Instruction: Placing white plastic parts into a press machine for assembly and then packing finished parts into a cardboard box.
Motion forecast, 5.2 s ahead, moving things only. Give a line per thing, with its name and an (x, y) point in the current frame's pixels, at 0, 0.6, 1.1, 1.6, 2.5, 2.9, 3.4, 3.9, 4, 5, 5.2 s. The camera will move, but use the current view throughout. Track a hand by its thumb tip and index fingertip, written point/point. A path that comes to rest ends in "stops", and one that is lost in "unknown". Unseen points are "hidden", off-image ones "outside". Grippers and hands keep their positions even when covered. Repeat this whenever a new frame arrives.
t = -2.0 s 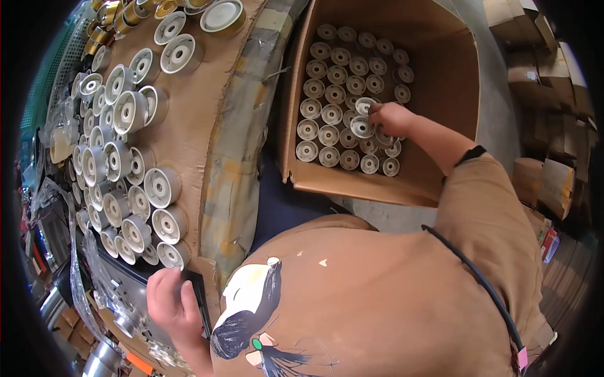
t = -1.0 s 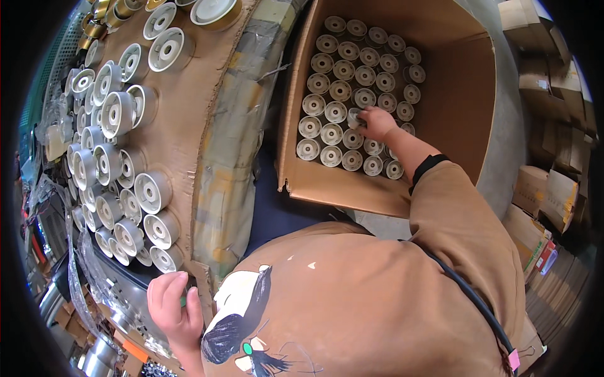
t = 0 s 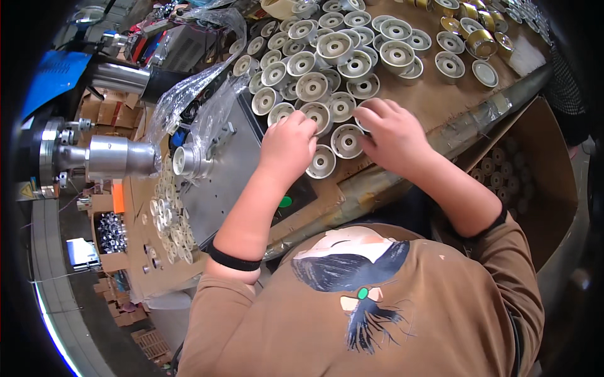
bunch of white plastic wheels: (357, 130) (377, 125) (371, 130) (382, 126) hidden hidden hidden hidden hidden hidden hidden
white plastic wheel: (314, 118) (320, 134) (339, 126) (360, 121) hidden hidden hidden hidden hidden hidden hidden
bunch of white plastic wheels: hidden hidden hidden (321, 152) (321, 152) (320, 153) (355, 146) (365, 143) (363, 140) (497, 183) hidden
white plastic wheel: (282, 116) (282, 116) (282, 116) (282, 116) (286, 121) (281, 126) (336, 146) (346, 141) (346, 147) hidden hidden
white plastic wheel: (312, 87) (312, 87) (312, 87) (312, 87) (312, 87) (312, 87) (312, 87) (342, 102) (350, 109) hidden hidden
left hand: (312, 142)/(309, 132) (320, 158)/(318, 152) (324, 163)/(322, 135) (325, 181)/(326, 139) (293, 146)/(288, 129) (282, 146)/(278, 142) (326, 160)/(327, 158) (330, 115)/(330, 115) (336, 123)/(336, 122) (267, 149)/(269, 134) (298, 140)/(297, 126)
right hand: (368, 136)/(363, 116) (379, 136)/(367, 125) (385, 141)/(361, 128) (399, 145)/(385, 129) (468, 192)/(467, 180) (327, 151)/(312, 147) (368, 154)/(349, 145) (375, 158)/(361, 152) (378, 164)/(363, 160) (501, 198)/(495, 188) (478, 185)/(474, 175)

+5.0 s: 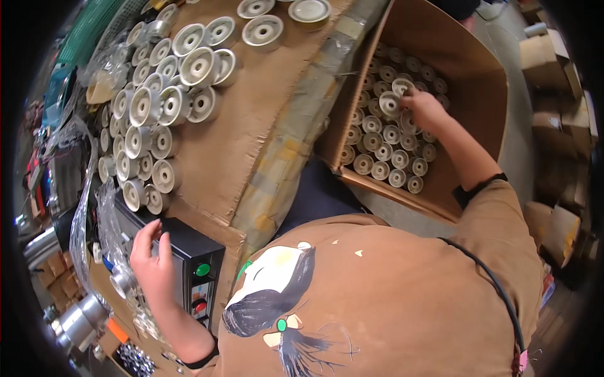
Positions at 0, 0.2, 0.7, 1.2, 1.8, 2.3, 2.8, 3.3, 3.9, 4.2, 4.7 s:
bunch of white plastic wheels: hidden hidden (214, 50) (210, 51) (267, 127) (236, 150) (412, 142) hidden hidden hidden hidden
white plastic wheel: hidden (134, 190) (144, 190) (209, 154) (208, 156) (216, 137) (415, 130) hidden hidden hidden hidden
white plastic wheel: (165, 175) (165, 175) (165, 175) (165, 175) (198, 199) (216, 178) (400, 142) hidden hidden hidden hidden
bunch of white plastic wheels: hidden hidden hidden hidden (219, 82) (219, 82) (219, 82) (219, 82) (223, 93) (220, 167) (281, 126)
white plastic wheel: hidden hidden hidden hidden (171, 170) (171, 170) (171, 170) (171, 170) (199, 186) (219, 195) (277, 144)
left hand: (160, 236)/(154, 221) (174, 213)/(166, 201) (160, 200)/(154, 200) (212, 164)/(202, 160) (211, 214)/(204, 208) (208, 198)/(198, 187) (187, 226)/(184, 215) (171, 202)/(165, 190) (184, 183)/(180, 174) (213, 178)/(199, 161) (152, 142)/(131, 117)
right hand: (416, 114)/(403, 109) (387, 113)/(377, 107) (373, 61)/(368, 48) (192, 85)/(194, 68) (267, 136)/(253, 128) (247, 163)/(234, 162) (419, 152)/(410, 147) (410, 137)/(402, 128) (233, 94)/(220, 85) (239, 159)/(221, 168) (318, 122)/(292, 131)

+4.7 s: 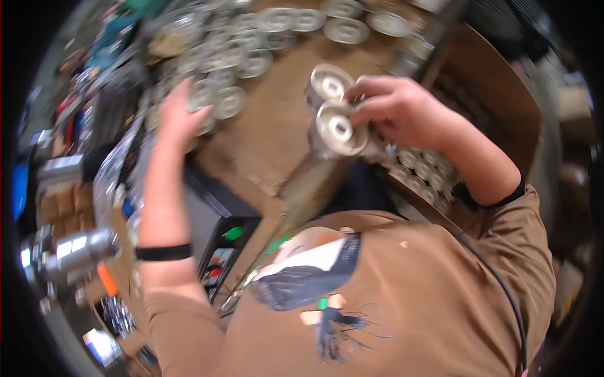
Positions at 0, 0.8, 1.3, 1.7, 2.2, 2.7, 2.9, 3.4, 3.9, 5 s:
bunch of white plastic wheels: (344, 115) (455, 144) hidden hidden hidden hidden hidden hidden hidden hidden
white plastic wheel: hidden (273, 122) (252, 139) (252, 139) (252, 139) (252, 139) (260, 161) (373, 110) (464, 122) hidden
white plastic wheel: hidden (226, 105) (230, 104) (235, 114) (256, 120) (256, 126) (256, 126) (322, 66) (471, 115) hidden
bunch of white plastic wheels: hidden hidden hidden (326, 26) (308, 93) (294, 116) (290, 119) (350, 97) (469, 130) hidden
left hand: (206, 106)/(189, 78) (265, 163)/(252, 127) (252, 119)/(236, 102) (251, 131)/(247, 113) (271, 138)/(272, 120) (265, 200)/(251, 185) (250, 216)/(239, 202) (237, 221)/(231, 208) (229, 224)/(226, 210) (234, 148)/(220, 125)
right hand: (376, 120)/(354, 121) (452, 151)/(447, 143) (357, 32)/(369, 17) (329, 29)/(310, 20) (321, 103)/(309, 98) (301, 121)/(277, 120) (299, 126)/(273, 134) (371, 101)/(345, 101) (470, 135)/(463, 127) (287, 49)/(280, 36)

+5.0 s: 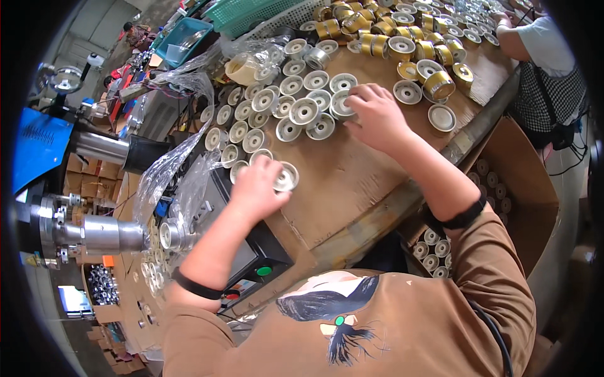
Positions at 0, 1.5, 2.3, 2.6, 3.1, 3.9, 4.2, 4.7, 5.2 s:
white plastic wheel: (282, 176) (302, 191) (302, 191) (302, 191) (302, 191) (302, 191) (299, 192) (310, 204) hidden
white plastic wheel: (261, 160) (286, 167) (286, 167) (286, 167) (286, 167) (286, 167) (282, 169) (303, 173) hidden
bunch of white plastic wheels: (345, 104) (350, 142) (350, 142) (350, 142) (350, 142) (351, 126) (353, 140) (326, 190) (515, 196)
left hand: (285, 194)/(277, 170) (283, 328)/(287, 324) (276, 281)/(280, 278) (276, 282)/(281, 279) (276, 285)/(280, 282) (232, 294)/(232, 286) (288, 196)/(283, 179) (305, 189)/(301, 180) (323, 260)/(328, 226)
right hand: (354, 120)/(351, 106) (358, 182)/(360, 177) (359, 180)/(362, 175) (359, 181)/(362, 176) (359, 183)/(363, 178) (360, 126)/(346, 109) (362, 145)/(349, 132) (333, 197)/(320, 198) (516, 206)/(515, 192)

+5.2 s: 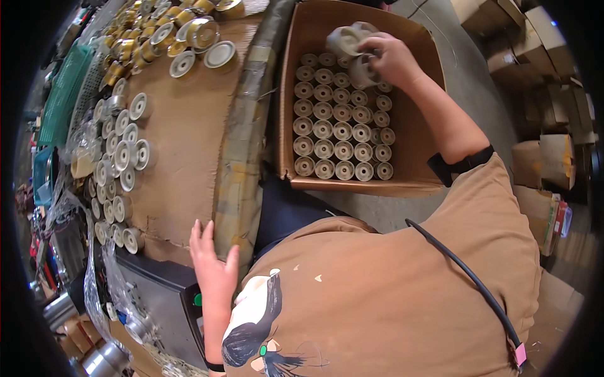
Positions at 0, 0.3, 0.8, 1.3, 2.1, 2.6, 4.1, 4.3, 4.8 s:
bunch of white plastic wheels: (359, 54) (372, 86) (375, 86) hidden hidden hidden hidden hidden hidden
white plastic wheel: hidden (128, 153) (128, 153) (141, 175) (162, 182) hidden hidden hidden hidden
bunch of white plastic wheels: hidden hidden (143, 143) (143, 143) (169, 160) (337, 103) (334, 68) (330, 72) (363, 66)
left hand: (234, 252)/(210, 224) (245, 259)/(220, 219) (189, 237)/(172, 210) (150, 191)/(130, 171) (164, 204)/(127, 173) (259, 239)/(231, 203) (251, 254)/(234, 224) (243, 250)/(230, 223) (249, 253)/(233, 225)
right hand: (372, 63)/(359, 52) (377, 89)/(371, 83) (359, 95)/(363, 91) (171, 126)/(149, 124) (181, 160)/(175, 165) (346, 114)/(337, 103) (328, 65)/(326, 64) (325, 72)/(325, 66) (356, 66)/(360, 61)

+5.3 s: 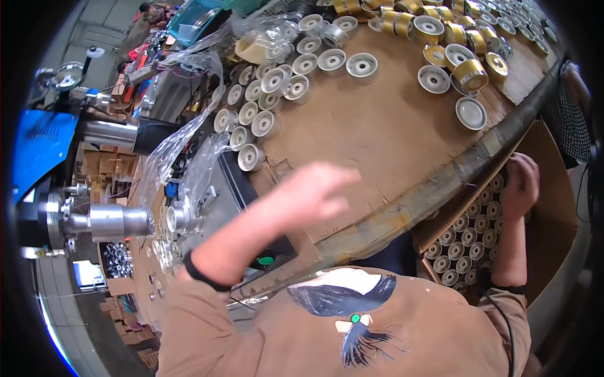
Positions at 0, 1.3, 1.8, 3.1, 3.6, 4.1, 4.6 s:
bunch of white plastic wheels: (347, 63) (397, 129) (395, 137) (480, 273) (470, 278) (492, 266) (499, 257)
white plastic wheel: (274, 81) (324, 149) (317, 233) (305, 212) (301, 214) (300, 213) (317, 227)
left hand: (340, 207)/(354, 175) (336, 142)/(318, 107) (331, 242)/(341, 212) (290, 203)/(284, 197) (286, 204)/(280, 198) (284, 207)/(278, 200) (307, 211)/(304, 205)
right hand: (516, 163)/(517, 157) (371, 152)/(362, 116) (392, 139)/(397, 123) (481, 278)/(481, 271) (460, 283)/(464, 278) (492, 267)/(492, 265) (499, 255)/(500, 251)

